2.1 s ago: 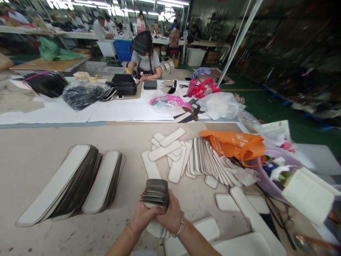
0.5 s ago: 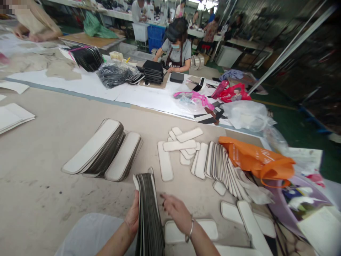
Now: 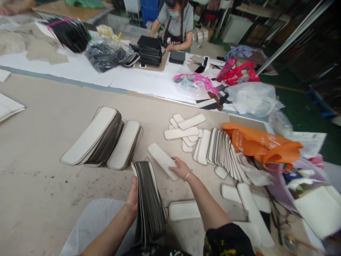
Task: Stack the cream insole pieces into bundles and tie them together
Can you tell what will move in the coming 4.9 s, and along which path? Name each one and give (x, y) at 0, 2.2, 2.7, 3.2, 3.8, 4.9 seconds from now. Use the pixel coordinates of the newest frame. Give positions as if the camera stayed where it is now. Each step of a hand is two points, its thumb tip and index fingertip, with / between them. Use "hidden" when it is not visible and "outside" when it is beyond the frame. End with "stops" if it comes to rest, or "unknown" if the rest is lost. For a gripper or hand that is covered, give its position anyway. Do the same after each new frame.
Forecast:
thick stack of cream insoles: (149, 199) hidden hidden (140, 220) (157, 215) (166, 204)
cream insole piece: (163, 161) hidden hidden (181, 181) (170, 185) hidden

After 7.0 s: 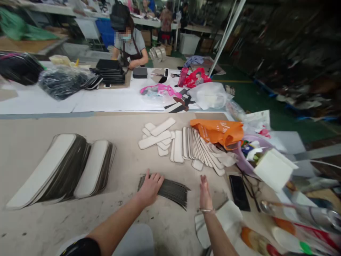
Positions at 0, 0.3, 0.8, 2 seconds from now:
thick stack of cream insoles: (166, 190) (161, 186) (162, 186) outside
left hand: (159, 194)/(165, 177) (161, 195)/(167, 176) (158, 193)/(165, 177) outside
right hand: (202, 183)/(202, 175) (193, 180)/(191, 173) (184, 181)/(182, 176) (150, 239)/(143, 224)

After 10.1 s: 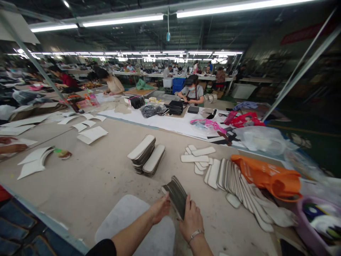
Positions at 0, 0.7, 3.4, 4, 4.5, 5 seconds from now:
thick stack of cream insoles: (177, 196) (164, 166) (151, 154) stops
left hand: (168, 193)/(171, 197) (158, 169)/(157, 162) (166, 186)/(169, 176) (168, 183)/(170, 175) stops
right hand: (185, 219)/(188, 195) (160, 167)/(163, 163) (203, 156)/(201, 148) (203, 153)/(201, 152) (205, 161)/(204, 156) (199, 150)/(202, 153)

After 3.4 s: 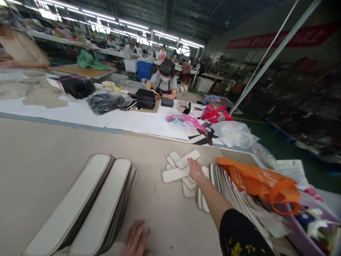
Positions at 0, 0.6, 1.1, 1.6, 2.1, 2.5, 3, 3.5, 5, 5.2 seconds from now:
small bunch of cream insoles: (182, 169) (185, 174) (186, 178) (183, 175) (181, 175) (178, 175) (175, 182) (174, 196) (196, 188) (195, 192)
left hand: (147, 248)/(151, 232) (149, 238)/(151, 220) (150, 239)/(152, 220) (151, 241)/(152, 221) (151, 240)/(152, 220) (151, 239)/(152, 220) (151, 240)/(152, 220) (151, 241)/(152, 221) (151, 240)/(151, 220) (150, 238)/(152, 219)
right hand: (193, 170)/(187, 158) (190, 164)/(187, 163) (195, 176)/(192, 168) (188, 166)/(192, 169) (184, 164)/(187, 165) (174, 181)/(185, 166) (169, 194)/(174, 175) (173, 219)/(173, 195) (197, 188)/(191, 182) (198, 192)/(193, 186)

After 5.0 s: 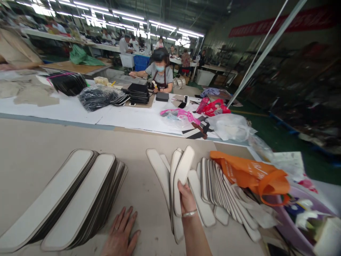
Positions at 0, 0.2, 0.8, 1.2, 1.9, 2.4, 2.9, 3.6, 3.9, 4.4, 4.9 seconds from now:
small bunch of cream insoles: (178, 181) (176, 185) (179, 171) (167, 174) (161, 222) (170, 237) (180, 249) (176, 248) outside (88, 199) (72, 202)
left hand: (136, 232)/(137, 213) (136, 230)/(137, 213) (136, 230)/(136, 213) (135, 230)/(136, 213) (134, 232)/(135, 214) (150, 209)/(154, 200) (164, 215)/(165, 218) (162, 220)/(163, 224) (153, 233)/(154, 220) (13, 228)/(17, 205) (38, 211)/(41, 195)
right hand: (178, 181)/(175, 175) (178, 186)/(175, 180) (180, 172)/(179, 168) (170, 178)/(173, 168) (177, 239)/(175, 233) outside/(185, 247) outside outside unknown

